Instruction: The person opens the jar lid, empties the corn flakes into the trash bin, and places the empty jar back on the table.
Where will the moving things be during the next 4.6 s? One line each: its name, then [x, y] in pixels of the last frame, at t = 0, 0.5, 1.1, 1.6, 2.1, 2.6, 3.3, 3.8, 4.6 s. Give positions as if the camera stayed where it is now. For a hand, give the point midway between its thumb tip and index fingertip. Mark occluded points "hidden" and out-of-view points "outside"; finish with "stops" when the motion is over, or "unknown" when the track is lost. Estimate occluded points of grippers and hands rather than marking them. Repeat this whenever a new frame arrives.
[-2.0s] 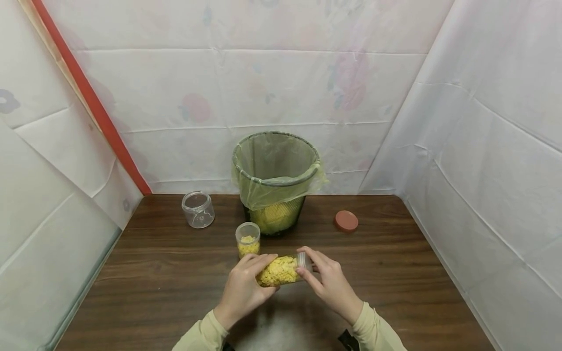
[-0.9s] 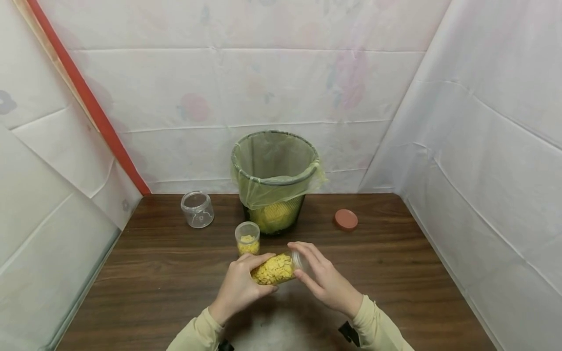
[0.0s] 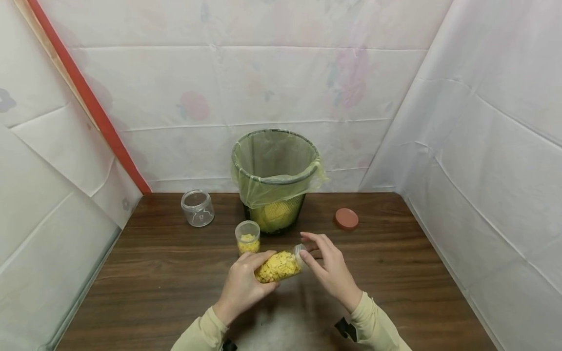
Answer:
right hand: [293, 245] [290, 252] [292, 257] [298, 247] [294, 244] [292, 250] [295, 250] [293, 248] [290, 251]

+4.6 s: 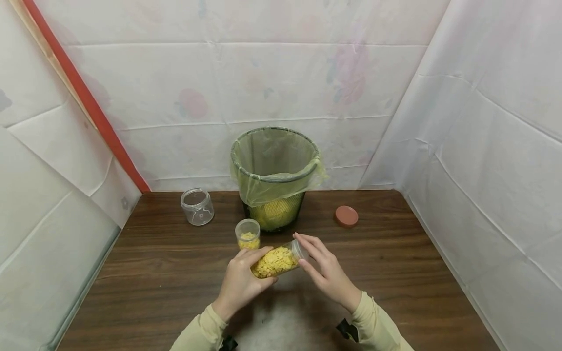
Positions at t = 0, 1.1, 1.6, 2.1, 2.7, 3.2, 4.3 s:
tall clear plastic jar: [275, 261] [275, 261] [273, 258] [267, 255] [257, 250] [245, 247] [232, 245]
clear plastic lid: [299, 251] [302, 248] [307, 245] [312, 247] [319, 249] [326, 249] [337, 245]
left hand: [267, 266] [268, 268] [265, 267] [261, 265] [249, 261] [239, 257] [231, 253]
right hand: [290, 249] [295, 247] [299, 244] [304, 246] [309, 248] [316, 248] [326, 244]

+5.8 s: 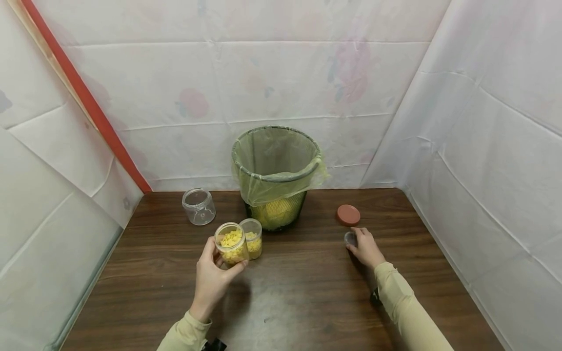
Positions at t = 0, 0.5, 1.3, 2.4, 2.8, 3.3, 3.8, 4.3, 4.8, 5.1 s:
tall clear plastic jar: [231, 244] [225, 241] [224, 241] [223, 232] [223, 222] [220, 206] [219, 196] [220, 194] [221, 190] [220, 182]
left hand: [231, 253] [225, 251] [224, 250] [223, 241] [222, 232] [218, 216] [217, 205] [217, 203] [217, 199] [215, 191]
right hand: [342, 237] [343, 236] [343, 235] [339, 226] [326, 215] [312, 203] [294, 197] [291, 189] [290, 186] [291, 183]

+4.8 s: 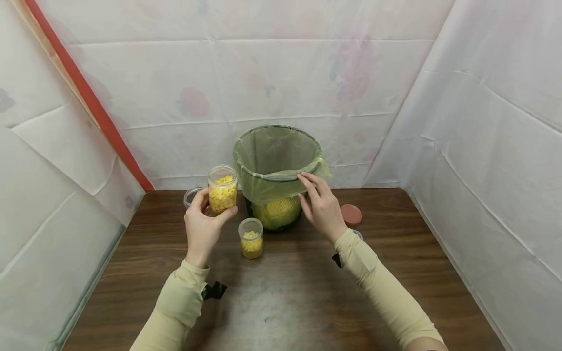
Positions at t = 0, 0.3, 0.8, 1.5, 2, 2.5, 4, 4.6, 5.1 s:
tall clear plastic jar: [222, 190] [221, 182] [224, 176] [229, 166] [232, 163] [231, 158] stops
left hand: [218, 198] [216, 191] [215, 183] [218, 174] [220, 170] [219, 165] [222, 157] [219, 157] [217, 155]

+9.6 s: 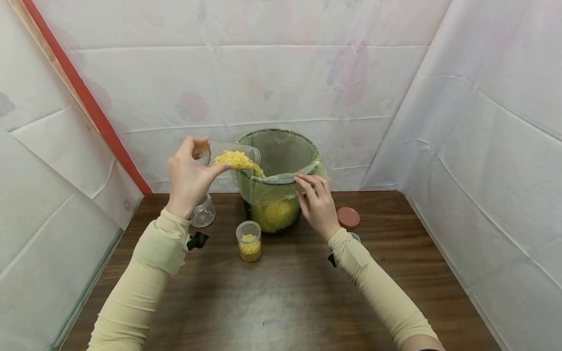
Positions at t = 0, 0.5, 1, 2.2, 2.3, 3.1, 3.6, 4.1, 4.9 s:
left hand: [211, 154] [212, 152] [214, 151] [218, 148] [219, 147] [231, 145] [238, 151] [225, 140] [222, 135]

